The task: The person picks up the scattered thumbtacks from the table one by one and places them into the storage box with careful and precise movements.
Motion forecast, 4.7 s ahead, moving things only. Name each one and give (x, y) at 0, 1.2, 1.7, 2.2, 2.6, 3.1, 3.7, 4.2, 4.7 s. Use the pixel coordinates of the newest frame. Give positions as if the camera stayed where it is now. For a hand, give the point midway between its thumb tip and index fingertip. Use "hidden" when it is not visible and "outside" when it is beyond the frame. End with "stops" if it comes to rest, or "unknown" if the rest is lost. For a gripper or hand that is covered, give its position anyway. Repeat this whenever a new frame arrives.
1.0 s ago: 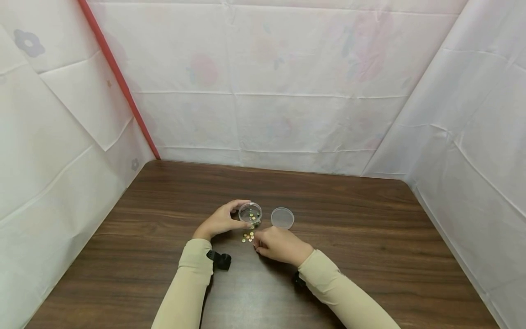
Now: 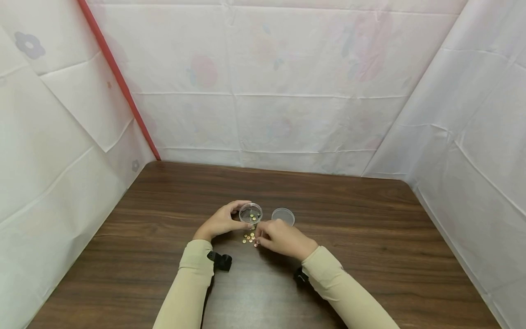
gold thumbtack: (256, 239) (257, 211) (256, 210) (256, 209) (255, 215) stops
right hand: (249, 240) (250, 213) (249, 211) (248, 210) (250, 212) (251, 222) (250, 241) (248, 245) (248, 246)

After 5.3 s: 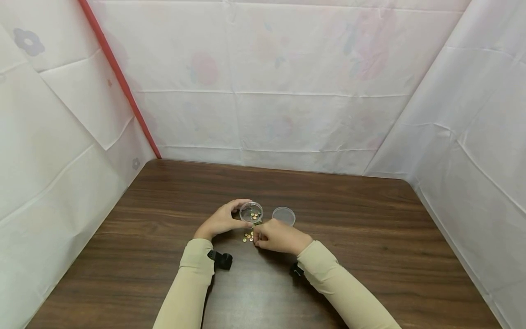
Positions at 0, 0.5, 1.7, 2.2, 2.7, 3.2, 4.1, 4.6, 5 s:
gold thumbtack: (256, 243) (257, 234) (256, 214) (254, 213) (252, 213) (253, 218) (253, 218) (253, 218) hidden
right hand: (248, 245) (249, 236) (248, 216) (245, 215) (244, 215) (246, 216) (250, 236) (252, 242) (252, 242)

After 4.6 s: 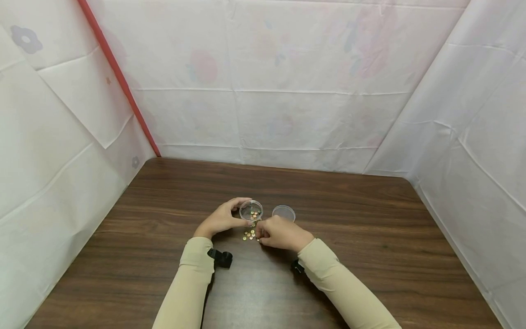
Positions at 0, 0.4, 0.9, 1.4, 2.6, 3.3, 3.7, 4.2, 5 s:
gold thumbtack: (258, 239) (259, 239) (258, 238) (257, 232) (256, 213) (256, 213) (257, 214) hidden hidden
right hand: (252, 241) (252, 240) (250, 239) (248, 234) (243, 216) (242, 214) (246, 216) (249, 222) (249, 235)

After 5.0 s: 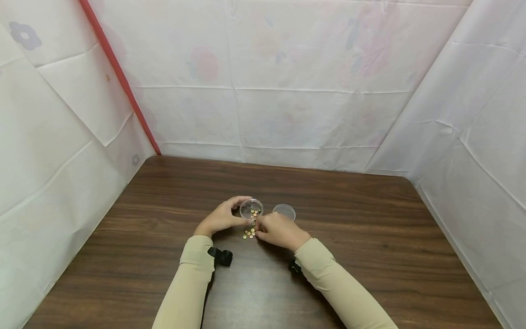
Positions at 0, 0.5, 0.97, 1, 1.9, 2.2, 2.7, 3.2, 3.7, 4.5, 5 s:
gold thumbtack: (256, 233) (257, 234) (256, 233) (257, 233) (257, 216) (257, 216) (255, 206) (247, 210) stops
right hand: (249, 234) (250, 234) (250, 232) (250, 232) (250, 216) (250, 215) (248, 207) (248, 207) (246, 225) (246, 235) (246, 235)

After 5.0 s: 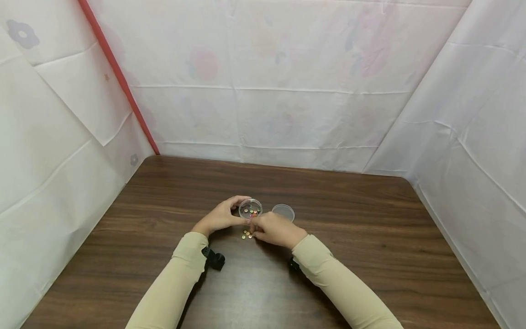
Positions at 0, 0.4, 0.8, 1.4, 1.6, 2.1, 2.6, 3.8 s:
gold thumbtack: (251, 233) (252, 232) (253, 224) (255, 212) (255, 210) (253, 208) (252, 214) hidden
right hand: (246, 235) (245, 234) (246, 227) (247, 215) (247, 212) (246, 209) (246, 207) (244, 231)

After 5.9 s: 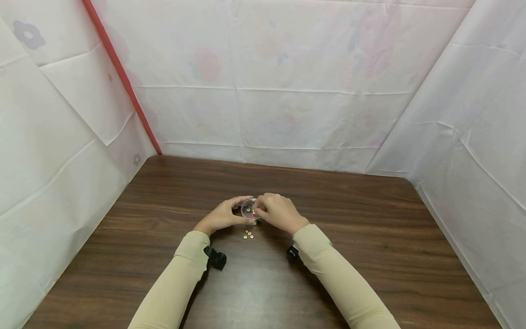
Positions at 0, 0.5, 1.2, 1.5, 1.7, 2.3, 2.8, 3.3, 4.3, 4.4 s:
gold thumbtack: (251, 237) (251, 237) (251, 237) (251, 237) (251, 237) (252, 237) (252, 237) (253, 236) (262, 211) (262, 210)
right hand: (248, 210) (246, 210) (248, 218) (248, 224) (247, 232) (244, 238) (245, 239) (247, 239) (254, 213) (254, 211)

